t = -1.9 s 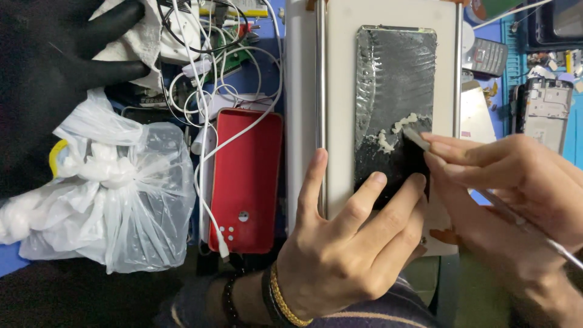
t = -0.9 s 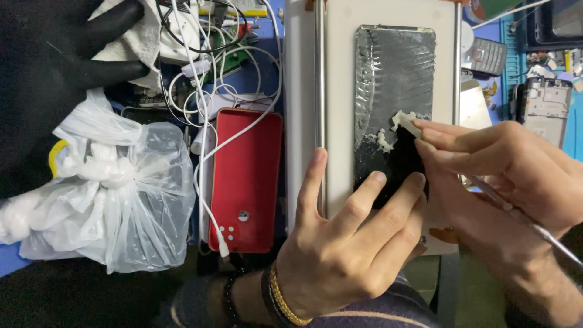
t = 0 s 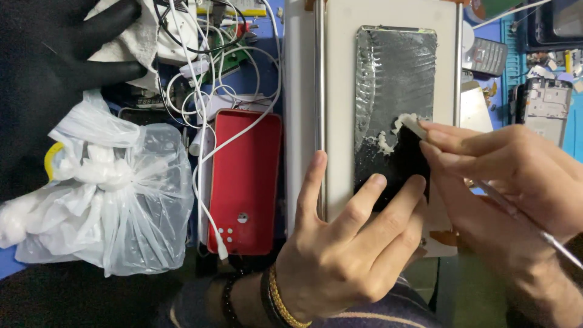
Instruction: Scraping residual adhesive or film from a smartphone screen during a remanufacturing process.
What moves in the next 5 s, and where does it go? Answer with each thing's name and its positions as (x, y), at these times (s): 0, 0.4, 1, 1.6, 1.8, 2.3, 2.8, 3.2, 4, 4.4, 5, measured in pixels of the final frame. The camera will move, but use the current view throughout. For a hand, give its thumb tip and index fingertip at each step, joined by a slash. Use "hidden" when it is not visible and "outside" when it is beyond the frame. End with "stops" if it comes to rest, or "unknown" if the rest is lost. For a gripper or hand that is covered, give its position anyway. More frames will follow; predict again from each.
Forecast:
metal scraper blade tool: (490, 191) (496, 193) (499, 193) (494, 183) (500, 192) (487, 206) (484, 208) (478, 198) (482, 205) (483, 208) (480, 197)
left hand: (413, 229)/(407, 211) (418, 233)/(415, 208) (410, 232)/(415, 205) (417, 234)/(414, 208) (411, 236)/(416, 207) (412, 236)/(412, 216) (415, 235)/(407, 217) (407, 232)/(410, 208) (402, 232)/(398, 222) (404, 234)/(405, 215) (410, 233)/(403, 222)
right hand: (424, 148)/(450, 163) (442, 157)/(467, 169) (452, 160)/(467, 178) (441, 157)/(464, 167) (456, 175)/(468, 175) (432, 170)/(455, 183) (433, 183)/(454, 190) (416, 174)/(441, 178) (417, 168)/(445, 181) (425, 170)/(454, 187) (418, 162)/(446, 170)

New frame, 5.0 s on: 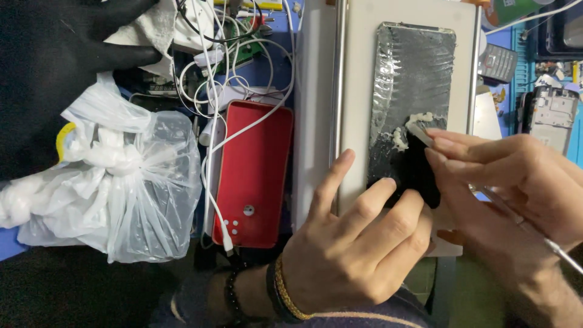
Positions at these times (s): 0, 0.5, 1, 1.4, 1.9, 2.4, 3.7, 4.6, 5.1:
metal scraper blade tool: (496, 199) (492, 199) (494, 205) (490, 213) (496, 213) (499, 215) (489, 221) (495, 214) (492, 213)
left hand: (423, 232)/(416, 221) (414, 229)/(413, 217) (410, 232)/(411, 220) (421, 239)/(413, 220) (414, 237)/(413, 223) (414, 233)/(414, 219) (418, 240)/(414, 226) (416, 239)/(411, 229) (413, 236)/(406, 230)
right hand: (432, 162)/(463, 171) (432, 159)/(460, 175) (432, 162)/(457, 177) (429, 172)/(455, 190) (439, 179)/(465, 199) (436, 191)/(458, 195) (433, 202)/(448, 198) (443, 193)/(443, 204) (439, 187)/(463, 198)

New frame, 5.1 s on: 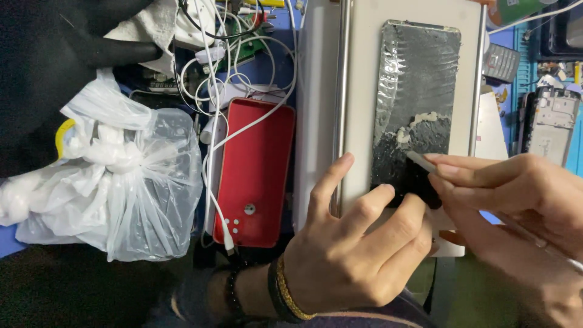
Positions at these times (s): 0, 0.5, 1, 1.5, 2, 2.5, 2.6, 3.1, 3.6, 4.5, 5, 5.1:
right hand: (444, 187)/(468, 199) (447, 188)/(471, 200) (443, 185)/(474, 197) (447, 185)/(467, 193) (446, 184)/(470, 194) (448, 185)/(470, 196) (434, 171)/(468, 189) (430, 176)/(464, 195) (436, 197)/(448, 187) (442, 191)/(466, 201) (439, 199)/(457, 198) (433, 179)/(456, 187)

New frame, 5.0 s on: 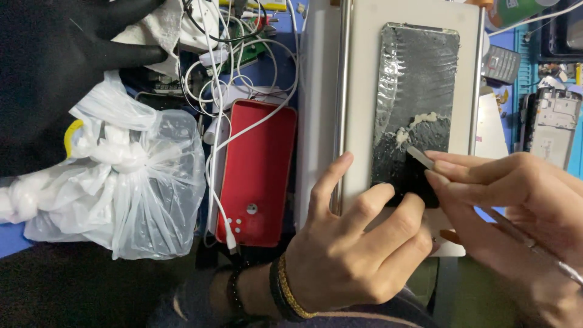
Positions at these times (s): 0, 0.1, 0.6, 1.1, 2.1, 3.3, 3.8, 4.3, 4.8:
metal scraper blade tool: (496, 215) (496, 208) (495, 209) (493, 210) (498, 220) (498, 218) (501, 223) (502, 229) (492, 225)
right hand: (437, 198)/(454, 197) (431, 178)/(453, 185) (430, 171)/(458, 185) (435, 180)/(456, 190) (437, 198)/(455, 199) (432, 177)/(457, 187) (432, 187)/(450, 181) (445, 196)/(463, 203) (427, 187)/(453, 200)

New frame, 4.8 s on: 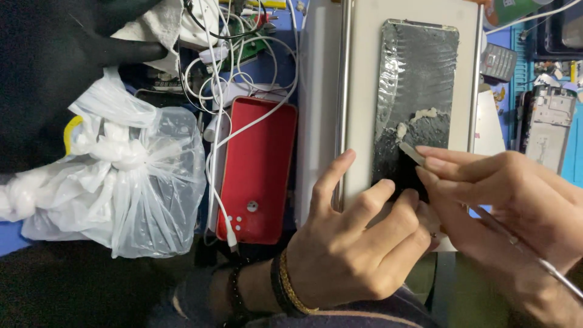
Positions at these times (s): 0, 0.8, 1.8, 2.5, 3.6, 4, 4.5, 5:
metal scraper blade tool: (491, 220) (500, 217) (486, 214) (490, 202) (489, 207) (491, 215) (494, 215) (490, 213)
left hand: (420, 234)/(415, 219) (426, 236)/(412, 226) (415, 237)/(414, 225) (423, 234)/(411, 223) (426, 241)/(412, 230) (430, 244)/(414, 233) (431, 241)/(411, 228) (421, 235)/(411, 229)
right hand: (427, 183)/(453, 195) (441, 180)/(464, 197) (423, 177)/(451, 191) (418, 156)/(444, 164) (419, 168)/(448, 178) (431, 186)/(449, 187) (431, 183)/(453, 190) (428, 173)/(451, 184)

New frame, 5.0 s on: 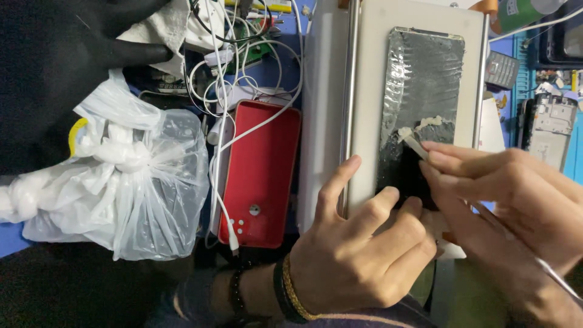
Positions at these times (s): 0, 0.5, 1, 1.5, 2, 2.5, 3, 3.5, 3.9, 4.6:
metal scraper blade tool: (493, 220) (487, 216) (484, 215) (481, 219) (488, 237) (477, 231) (463, 222) (463, 227) (484, 208) (460, 228)
left hand: (424, 240)/(413, 233) (420, 240)/(413, 229) (422, 245)/(418, 231) (425, 250)/(425, 231) (432, 248)/(382, 150) (436, 241)/(383, 156) (422, 233)/(377, 155) (418, 228)/(379, 153) (414, 225)/(381, 153) (409, 235)/(383, 161)
right hand: (431, 178)/(455, 190) (426, 188)/(444, 195) (422, 178)/(444, 192) (421, 187)/(437, 194) (423, 196)/(447, 205) (413, 171)/(436, 179) (414, 165)/(429, 171) (408, 175)/(429, 185) (442, 164)/(453, 176) (402, 178)/(426, 188)

